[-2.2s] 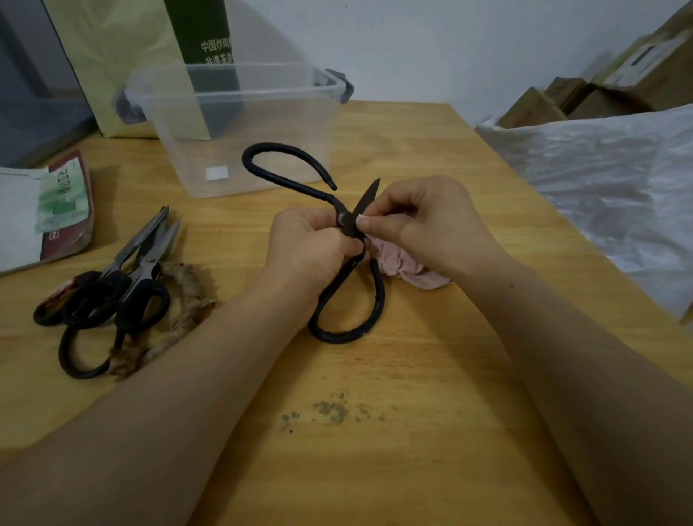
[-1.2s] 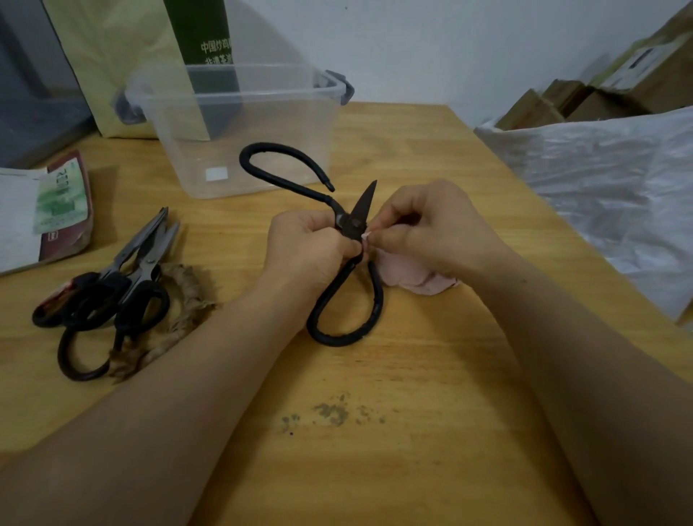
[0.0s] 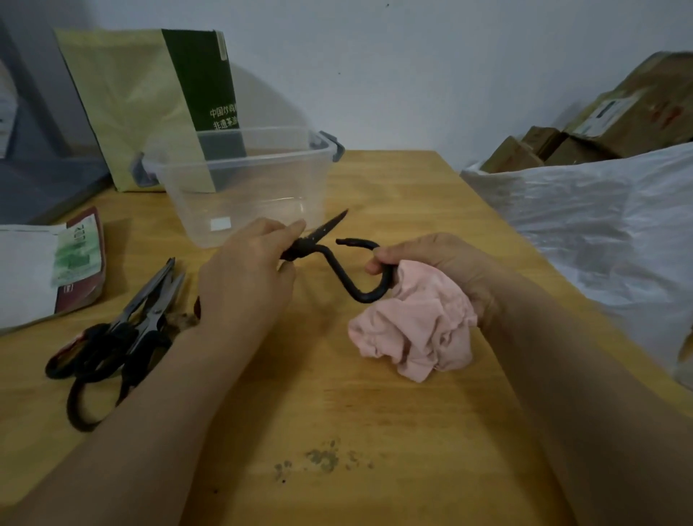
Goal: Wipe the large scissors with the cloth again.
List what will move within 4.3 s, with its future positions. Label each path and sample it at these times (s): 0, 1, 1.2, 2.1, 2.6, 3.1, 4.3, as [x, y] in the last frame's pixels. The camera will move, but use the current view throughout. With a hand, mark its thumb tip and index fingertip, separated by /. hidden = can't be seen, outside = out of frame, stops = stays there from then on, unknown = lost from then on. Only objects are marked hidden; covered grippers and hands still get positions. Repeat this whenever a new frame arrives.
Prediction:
large black iron scissors: [303, 248] [345, 310] [345, 310] [303, 254] [346, 269] [333, 273] [352, 273]
pink cloth: [417, 319] [389, 256] [394, 268] [382, 317] [378, 240] [350, 279] [418, 295]
left hand: [283, 260]/[301, 214] [325, 251]/[371, 236] [319, 232]/[348, 243] [333, 263]/[330, 255] [368, 295]/[365, 276] [362, 298]/[369, 285] [375, 295]/[374, 269]
right hand: [372, 261]/[370, 271] [361, 230]/[358, 220] [381, 227]/[378, 236] [337, 283]/[358, 302] [367, 236]/[363, 195] [335, 263]/[346, 273] [401, 241]/[407, 250]

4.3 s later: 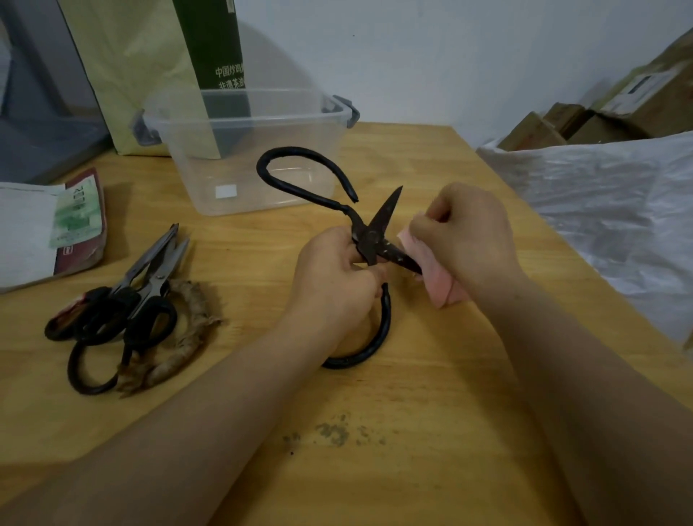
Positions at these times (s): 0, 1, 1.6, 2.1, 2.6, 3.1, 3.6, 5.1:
large black iron scissors: [368, 242] [356, 245] [356, 233] [354, 233] [354, 228] [344, 222] [341, 217] [338, 232]
pink cloth: [433, 271] [420, 273] [393, 266] [414, 273] [415, 270] [412, 267] [422, 270] [395, 284]
left hand: [389, 268]/[389, 240] [376, 273]/[379, 253] [365, 243]/[379, 239] [359, 239]/[373, 242] [354, 236]/[369, 236] [346, 230]/[359, 229] [341, 226]/[354, 230] [334, 232]/[347, 234]
right hand: [419, 213]/[424, 222] [382, 214]/[382, 218] [376, 214]/[370, 210] [375, 236]/[372, 242] [379, 226]/[375, 244] [378, 225]/[371, 239] [385, 224]/[386, 242] [356, 251]/[355, 240]

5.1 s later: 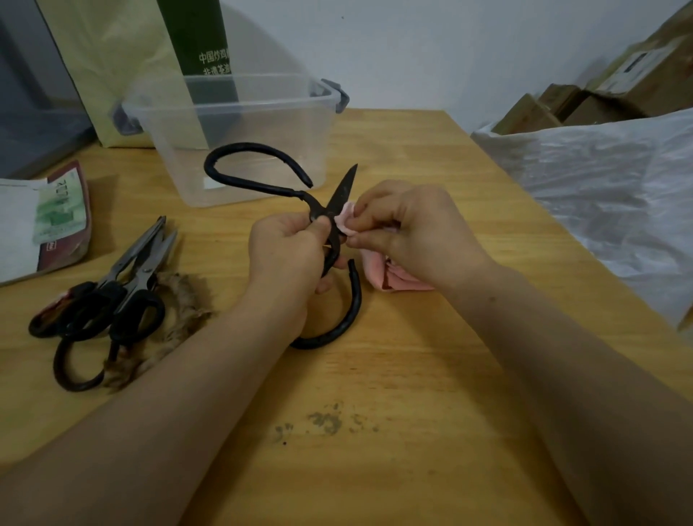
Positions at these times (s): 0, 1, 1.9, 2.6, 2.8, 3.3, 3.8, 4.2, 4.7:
large black iron scissors: [326, 218] [316, 212] [303, 210] [331, 230] [338, 232] [337, 232] [342, 233] [337, 232] [320, 228]
pink cloth: [388, 271] [409, 277] [430, 280] [388, 281] [393, 285] [392, 285] [400, 287] [396, 284] [445, 285]
left hand: [324, 220]/[337, 221] [309, 212]/[327, 215] [298, 212]/[313, 219] [327, 228]/[340, 241] [334, 232]/[345, 240] [333, 231]/[348, 243] [335, 231]/[349, 242] [331, 230]/[344, 237] [317, 225]/[331, 233]
right hand: [347, 238]/[346, 227] [359, 213]/[360, 212] [411, 241]/[406, 238] [344, 238]/[343, 229] [351, 245]/[353, 233] [345, 240]/[348, 231] [353, 246]/[358, 237] [350, 241]/[353, 237] [415, 245]/[415, 242]

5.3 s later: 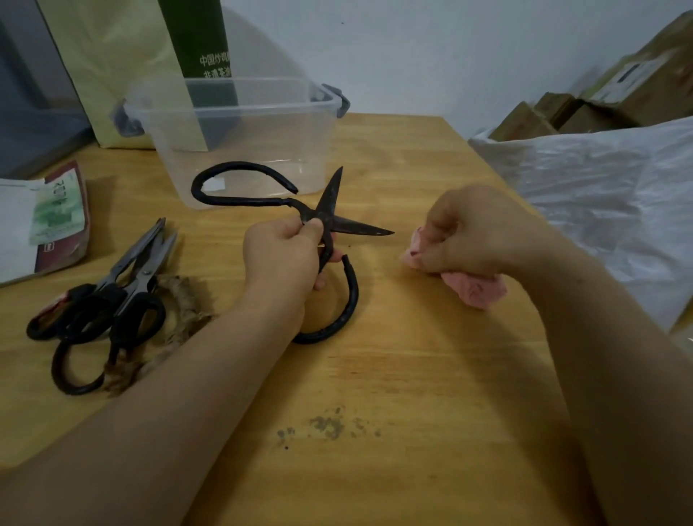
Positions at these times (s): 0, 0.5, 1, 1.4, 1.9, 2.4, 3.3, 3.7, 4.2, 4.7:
large black iron scissors: [321, 219] [332, 227] [337, 239] [334, 235] [335, 235] [336, 235] [352, 224] [358, 225] [348, 219] [356, 233]
pink cloth: [463, 280] [399, 279] [389, 286] [404, 285] [408, 281] [411, 277] [410, 255] [401, 249] [415, 249] [416, 230]
left hand: [312, 220]/[325, 220] [327, 226]/[346, 238] [331, 235]/[345, 253] [329, 234]/[342, 252] [333, 235]/[345, 253] [331, 236]/[344, 255] [344, 225]/[358, 237] [348, 216]/[366, 237] [348, 226]/[359, 233] [358, 250]/[368, 254]
right hand: [401, 261]/[418, 255] [340, 231]/[343, 233] [348, 241]/[349, 239] [371, 240]/[371, 240] [380, 242]/[380, 243] [385, 239]/[383, 238] [381, 225]/[374, 217] [376, 212]/[376, 226] [383, 208]/[387, 223] [399, 185]/[383, 173]

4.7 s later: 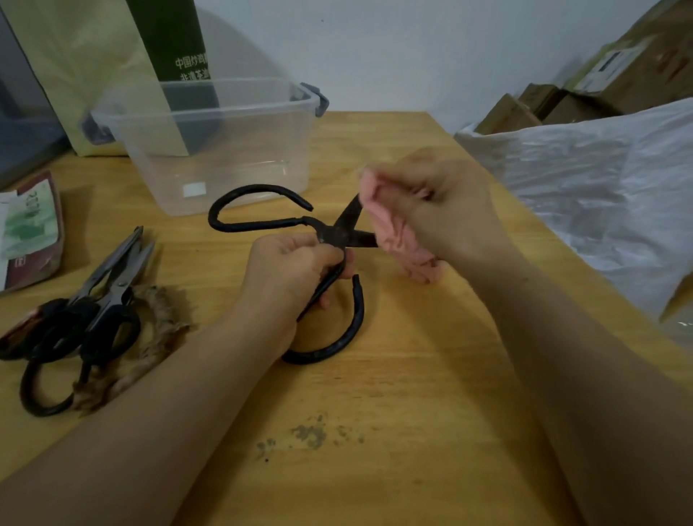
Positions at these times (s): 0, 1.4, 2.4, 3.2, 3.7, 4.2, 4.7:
large black iron scissors: [337, 235] [338, 235] [347, 226] [340, 224] [361, 229] [353, 228] [355, 228]
pink cloth: [397, 230] [382, 244] [389, 244] [384, 244] [408, 222] [392, 233] [389, 222]
left hand: [339, 253]/[350, 256] [345, 248]/[356, 256] [364, 238]/[376, 229] [359, 236]/[371, 232] [367, 244]/[376, 244] stops
right hand: [378, 184]/[361, 173] [361, 210]/[367, 207] [368, 216]/[368, 227] [364, 213]/[365, 224] [401, 175]/[397, 192] [386, 209]/[381, 228] [386, 189]/[386, 223]

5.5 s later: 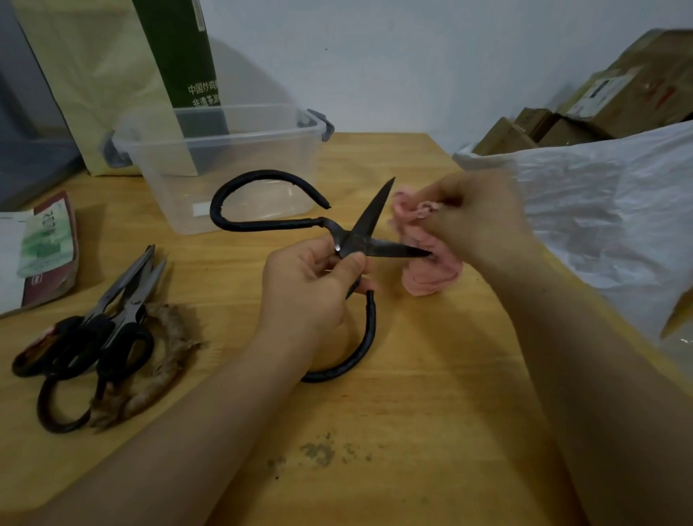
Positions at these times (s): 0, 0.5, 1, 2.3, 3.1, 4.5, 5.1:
large black iron scissors: [353, 244] [354, 240] [364, 241] [364, 250] [351, 248] [340, 250] [338, 252]
pink cloth: [424, 244] [408, 258] [411, 273] [410, 275] [459, 230] [391, 283] [373, 278]
left hand: [360, 255]/[372, 248] [365, 252]/[377, 240] [375, 258]/[387, 237] [375, 265]/[384, 259] [360, 265]/[366, 263] [355, 271]/[369, 248] [355, 274]/[370, 252]
right hand: [420, 209]/[406, 201] [388, 225]/[379, 224] [387, 254]/[374, 246] [372, 224]/[381, 247] [442, 169]/[457, 158] [352, 231]/[343, 232] [339, 224]/[334, 227]

